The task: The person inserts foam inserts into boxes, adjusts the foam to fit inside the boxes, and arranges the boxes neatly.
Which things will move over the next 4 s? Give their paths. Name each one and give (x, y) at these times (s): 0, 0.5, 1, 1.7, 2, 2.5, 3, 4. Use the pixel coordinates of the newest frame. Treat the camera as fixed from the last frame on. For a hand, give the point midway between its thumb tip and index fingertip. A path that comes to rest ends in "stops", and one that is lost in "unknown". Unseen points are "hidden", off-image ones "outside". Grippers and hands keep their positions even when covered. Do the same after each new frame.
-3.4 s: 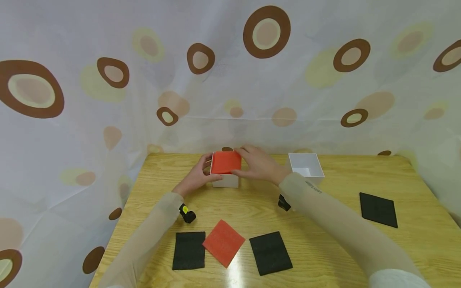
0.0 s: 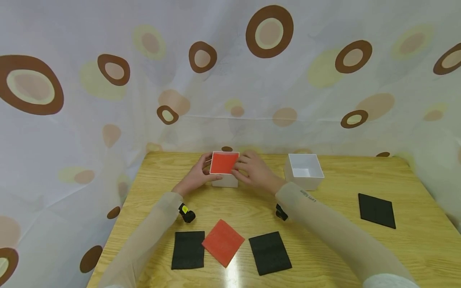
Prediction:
right hand: (238, 171) (238, 171) (228, 175) (238, 172) (238, 170) (236, 169) (243, 168) (253, 206)

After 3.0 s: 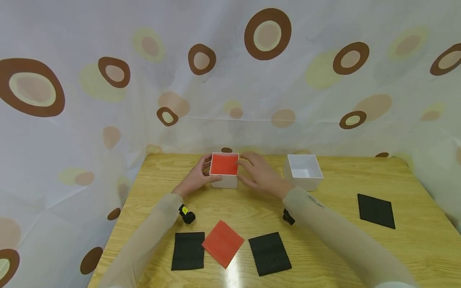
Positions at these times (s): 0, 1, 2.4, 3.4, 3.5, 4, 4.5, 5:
red foam square: (223, 244) (223, 244) (220, 238) (219, 237) (219, 237) (222, 235) (224, 233) (225, 225)
right hand: (242, 169) (252, 207) (233, 238) (234, 236) (234, 236) (237, 230) (238, 228) (239, 221)

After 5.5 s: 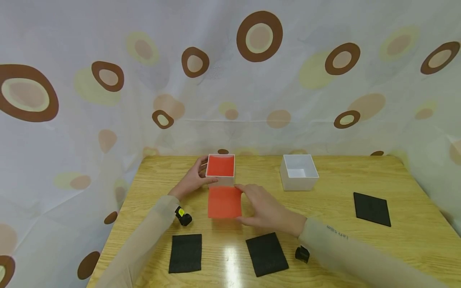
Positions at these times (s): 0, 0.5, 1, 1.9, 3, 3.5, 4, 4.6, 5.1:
red foam square: (225, 202) (224, 170) (223, 158) (221, 162) (221, 163) (221, 165) stops
right hand: (241, 200) (240, 170) (237, 158) (232, 159) (233, 162) (234, 162) (235, 163) (228, 168) (222, 171)

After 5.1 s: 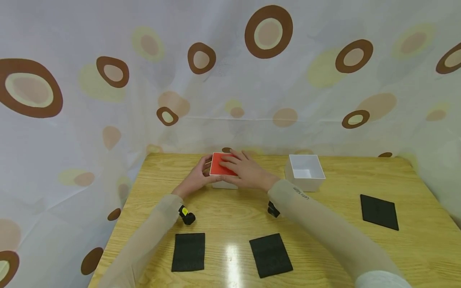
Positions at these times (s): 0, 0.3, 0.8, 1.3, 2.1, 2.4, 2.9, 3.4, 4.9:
right hand: (226, 169) (225, 168) (221, 167) (223, 175) (236, 173) (238, 175) (238, 176) (238, 171) (219, 165)

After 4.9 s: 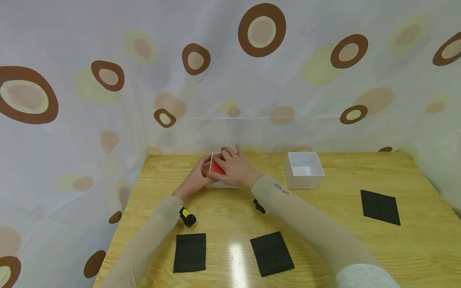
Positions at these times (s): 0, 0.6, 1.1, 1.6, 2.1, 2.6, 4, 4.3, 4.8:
right hand: (217, 165) (237, 161) (238, 170) (222, 175) (221, 177) (233, 171) (298, 173) (315, 167) (322, 163)

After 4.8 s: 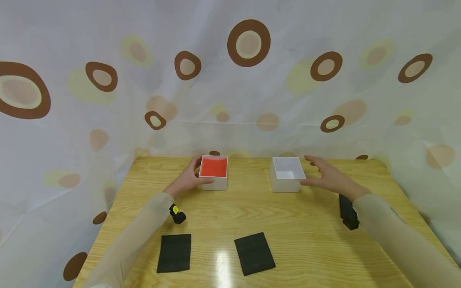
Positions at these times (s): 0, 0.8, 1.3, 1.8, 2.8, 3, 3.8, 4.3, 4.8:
black foam square: (174, 253) (174, 253) (174, 253) (174, 253) (174, 253) (174, 253) (174, 253) (175, 251) (177, 243)
left hand: (215, 166) (215, 167) (216, 166) (216, 166) (208, 197) (203, 211) (177, 237) (178, 244) (176, 239)
right hand: (304, 167) (297, 167) (295, 168) stops

